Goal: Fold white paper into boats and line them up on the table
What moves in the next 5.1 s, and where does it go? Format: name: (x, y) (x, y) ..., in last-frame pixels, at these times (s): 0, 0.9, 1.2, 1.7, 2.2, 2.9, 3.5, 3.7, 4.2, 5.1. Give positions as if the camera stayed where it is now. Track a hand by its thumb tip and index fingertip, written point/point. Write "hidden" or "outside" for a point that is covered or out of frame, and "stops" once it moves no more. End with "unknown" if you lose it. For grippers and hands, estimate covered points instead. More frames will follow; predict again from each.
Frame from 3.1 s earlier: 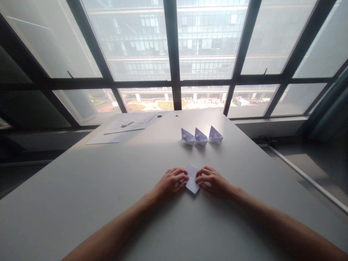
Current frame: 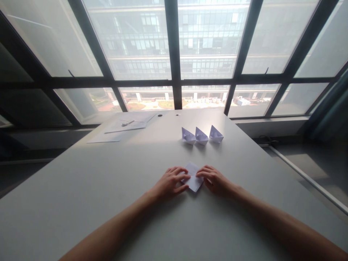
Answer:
white paper folded into a boat: (194, 178) (193, 179) (193, 179) (193, 180) (193, 181) (193, 181) (191, 183) (190, 184) (193, 175) (193, 175)
left hand: (187, 187)/(192, 178) (185, 177)/(189, 177) (182, 175)/(186, 168) (183, 176)/(187, 178) (183, 177)/(189, 177) (185, 181)/(188, 178) (185, 180)/(190, 176) (185, 179)/(190, 175) (188, 191)/(196, 184) (184, 180)/(184, 179)
right hand: (203, 180)/(195, 180) (202, 176)/(197, 177) (204, 173)/(198, 172) (203, 175)/(197, 177) (203, 176)/(198, 178) (202, 178)/(198, 178) (200, 185)/(196, 183) (200, 186)/(195, 183) (200, 180)/(195, 178) (200, 185)/(197, 187)

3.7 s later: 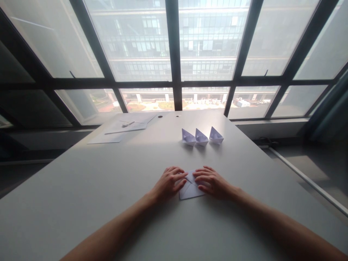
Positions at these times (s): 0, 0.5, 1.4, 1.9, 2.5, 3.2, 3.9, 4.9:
white paper folded into a boat: (190, 186) (193, 176) (193, 176) (192, 178) (192, 178) (192, 179) (192, 173) (193, 178)
left hand: (185, 181)/(190, 176) (188, 192)/(196, 186) (184, 181)/(184, 180) (185, 182)/(188, 172) (186, 183)/(189, 172) (185, 181)/(189, 174) (183, 176)/(185, 178) (188, 186)/(193, 178)
right hand: (200, 188)/(195, 185) (200, 181)/(195, 179) (200, 186)/(197, 188) (200, 180)/(197, 175) (201, 181)/(197, 175) (199, 185)/(197, 176) (203, 176)/(199, 178) (201, 182)/(195, 183)

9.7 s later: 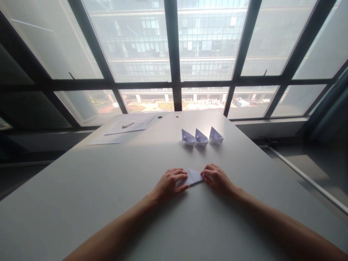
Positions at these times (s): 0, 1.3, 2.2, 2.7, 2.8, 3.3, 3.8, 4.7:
left hand: (187, 186)/(189, 178) (187, 186)/(188, 179) (185, 180)/(190, 175) (186, 182)/(190, 169) (186, 182)/(191, 171) (185, 179)/(189, 177) (185, 179)/(188, 181) (186, 179)/(184, 179)
right hand: (204, 176)/(201, 178) (201, 181)/(199, 178) (202, 177)/(197, 170) (203, 176)/(196, 169) (202, 176)/(195, 170) (201, 179)/(194, 177) (200, 189)/(194, 187) (200, 192)/(194, 194)

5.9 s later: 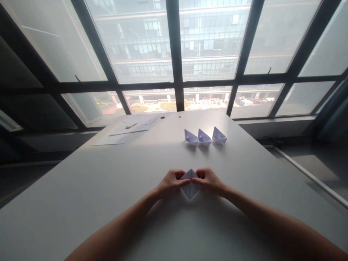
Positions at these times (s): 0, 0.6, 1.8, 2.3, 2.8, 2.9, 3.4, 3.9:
white paper folded into a boat: (190, 185) (192, 188) (190, 187) (189, 175) (187, 165) (187, 166) (185, 165) (190, 179)
left hand: (192, 180)/(189, 182) (193, 180)/(188, 183) (188, 174)/(187, 181) (177, 165)/(180, 166) (169, 159)/(168, 163) (169, 159)/(167, 163) (180, 166)/(173, 157) (191, 177)/(190, 171)
right hand: (191, 180)/(197, 184) (192, 177)/(198, 185) (194, 177)/(198, 186) (200, 170)/(201, 175) (204, 163)/(204, 164) (204, 163)/(204, 164) (199, 170)/(198, 168) (192, 179)/(197, 185)

